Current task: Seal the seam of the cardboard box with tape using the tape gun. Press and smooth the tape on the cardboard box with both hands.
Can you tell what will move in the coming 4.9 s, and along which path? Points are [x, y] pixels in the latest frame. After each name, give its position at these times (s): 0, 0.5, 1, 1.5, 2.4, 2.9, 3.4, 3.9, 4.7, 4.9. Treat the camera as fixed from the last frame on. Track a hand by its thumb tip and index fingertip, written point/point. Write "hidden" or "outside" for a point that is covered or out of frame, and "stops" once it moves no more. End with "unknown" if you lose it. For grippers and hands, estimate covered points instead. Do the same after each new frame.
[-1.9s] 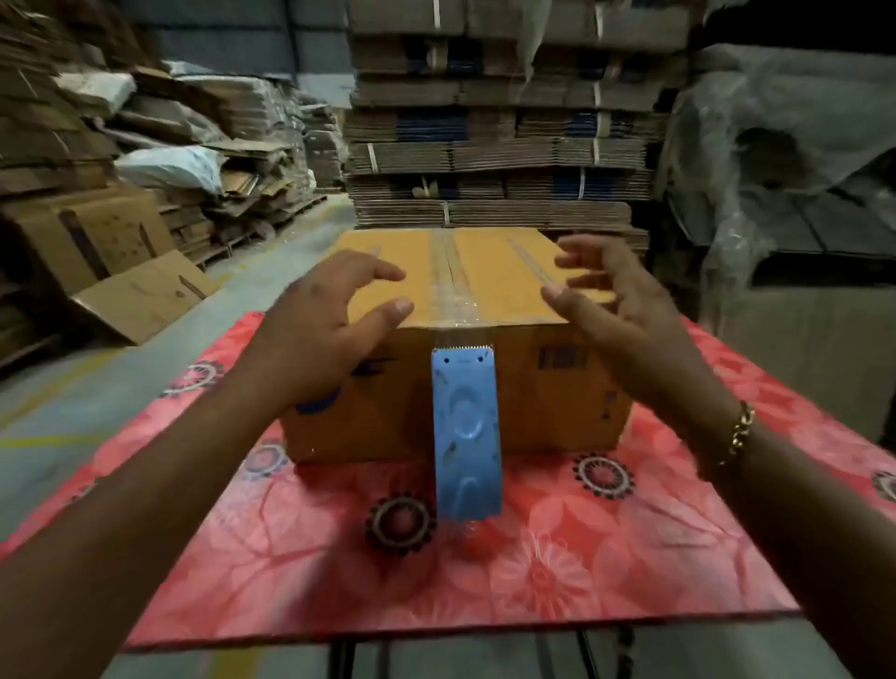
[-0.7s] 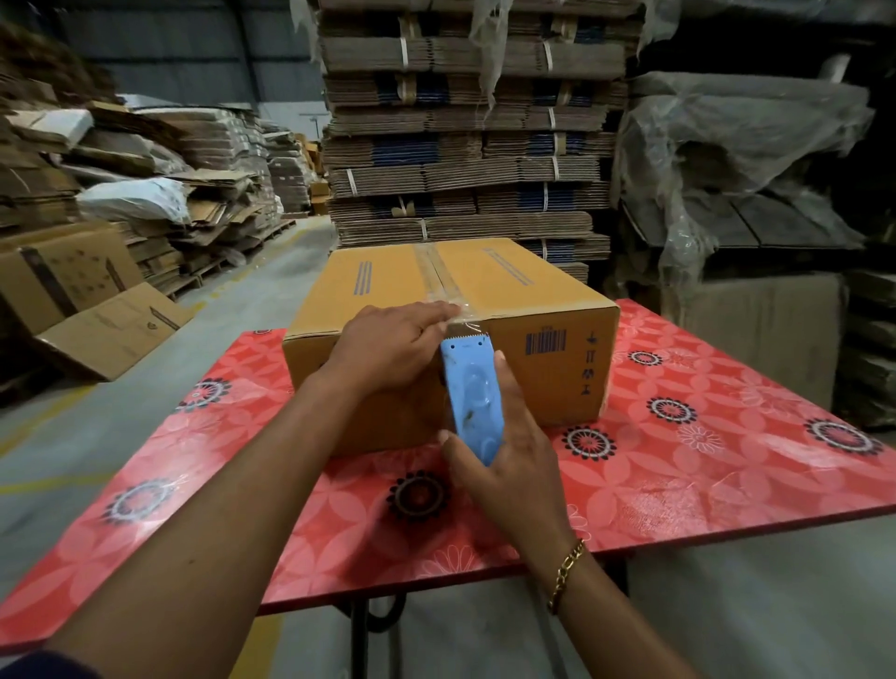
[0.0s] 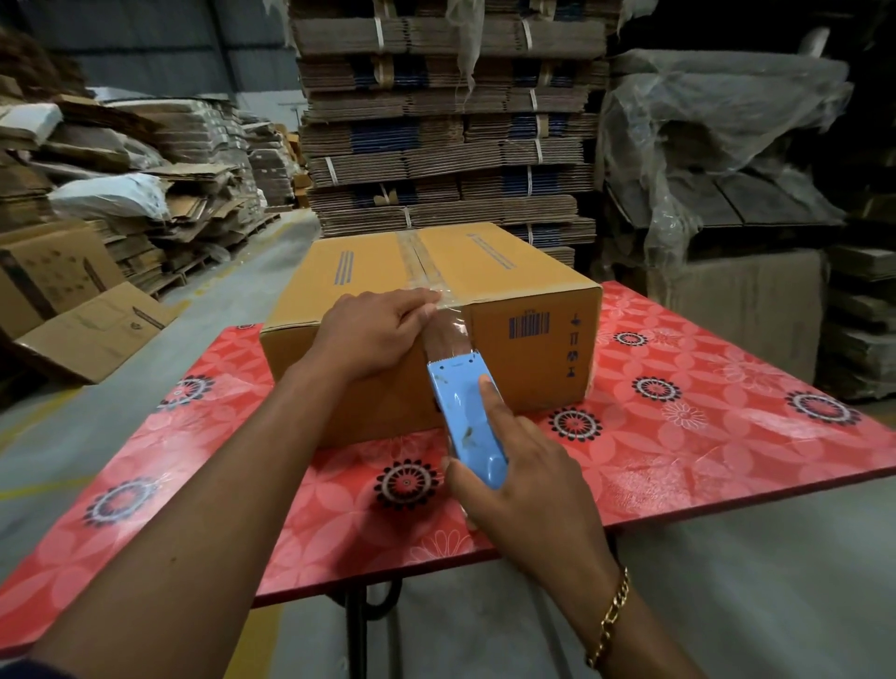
blue tape gun with clear tape roll: [470, 427] [486, 420] [536, 422] [495, 467] [500, 477] stops
left hand: [431, 303]/[439, 291] [436, 311]/[438, 289] [434, 315]/[438, 289] [437, 305]/[438, 290] [432, 306]/[428, 298] [436, 321]/[425, 293] [432, 332]/[426, 294] [440, 322]/[431, 290] [448, 368]/[422, 295] [434, 315]/[427, 294]
right hand: [453, 461]/[485, 364] [452, 408]/[475, 364] [474, 412]/[500, 420] [504, 523]/[459, 450] [459, 305]/[457, 290] [459, 319]/[457, 293] [458, 328]/[456, 295] [466, 346]/[452, 289] [455, 349]/[454, 291] [453, 307]/[456, 296]

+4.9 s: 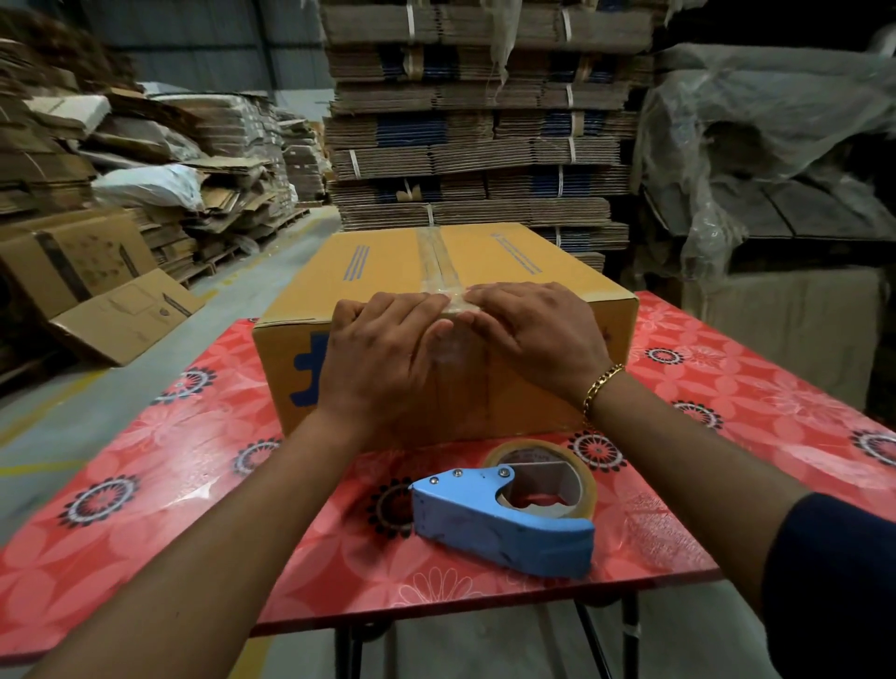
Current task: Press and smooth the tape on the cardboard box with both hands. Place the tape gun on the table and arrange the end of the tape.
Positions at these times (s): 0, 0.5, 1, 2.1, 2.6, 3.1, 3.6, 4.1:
blue tape gun with clear tape roll: [508, 508] [508, 508] [508, 508] [508, 508] [508, 508] [508, 508] [506, 491] [506, 487]
left hand: [444, 319]/[439, 295] [446, 329]/[433, 294] [450, 348]/[433, 294] [443, 346]/[439, 294] [428, 400]/[439, 295] [404, 438]/[385, 400] [376, 453]/[404, 477] [400, 479]/[412, 506]
right hand: [467, 311]/[472, 299] [468, 326]/[475, 293] [472, 347]/[475, 294] [474, 350]/[472, 296] [505, 374]/[473, 288] [554, 462]/[574, 453] [546, 460]/[572, 486] [508, 442]/[486, 427]

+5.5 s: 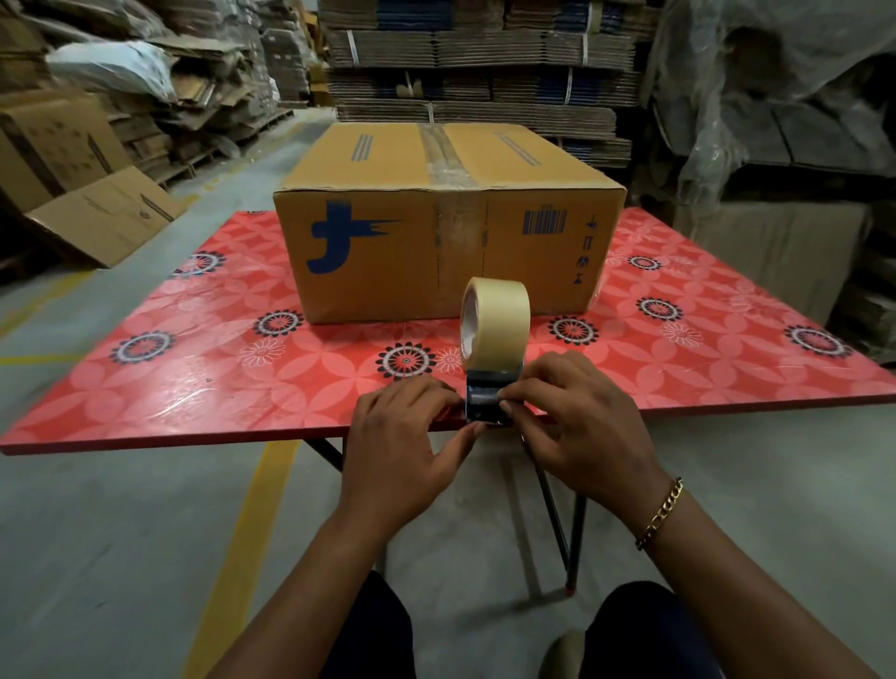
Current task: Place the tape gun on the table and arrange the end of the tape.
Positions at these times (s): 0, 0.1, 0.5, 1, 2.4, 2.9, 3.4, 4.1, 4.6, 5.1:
left hand: [480, 423]/[460, 407] [482, 422]/[461, 405] [494, 421]/[462, 362] [489, 417]/[463, 368] [497, 409]/[478, 339] [500, 408]/[483, 338] [502, 409]/[482, 340] [492, 455]/[480, 417] [507, 437]/[502, 433] [506, 442]/[504, 436]
right hand: [510, 403]/[510, 395] [500, 410]/[507, 395] [521, 395]/[515, 385] [523, 385]/[520, 351] [536, 402]/[523, 394] [547, 402]/[534, 398] [556, 420]/[542, 422] [556, 438]/[541, 430] [538, 461]/[537, 398] [560, 432]/[553, 421]

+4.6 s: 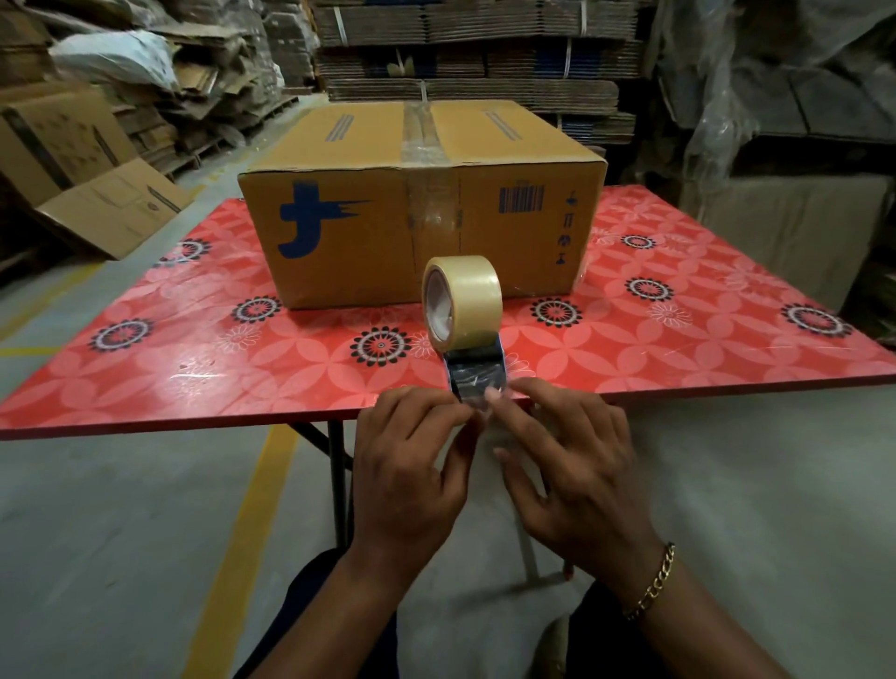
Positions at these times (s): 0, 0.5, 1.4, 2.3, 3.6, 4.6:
left hand: [472, 422]/[468, 418] [471, 427]/[470, 420] [474, 433]/[475, 423] [481, 416]/[465, 430] [470, 417]/[446, 396] [448, 280]/[495, 291]
right hand: [504, 446]/[499, 381] [527, 416]/[521, 405] [520, 422]/[517, 417] [505, 413]/[511, 419] [509, 416]/[488, 427] [512, 274]/[470, 304]

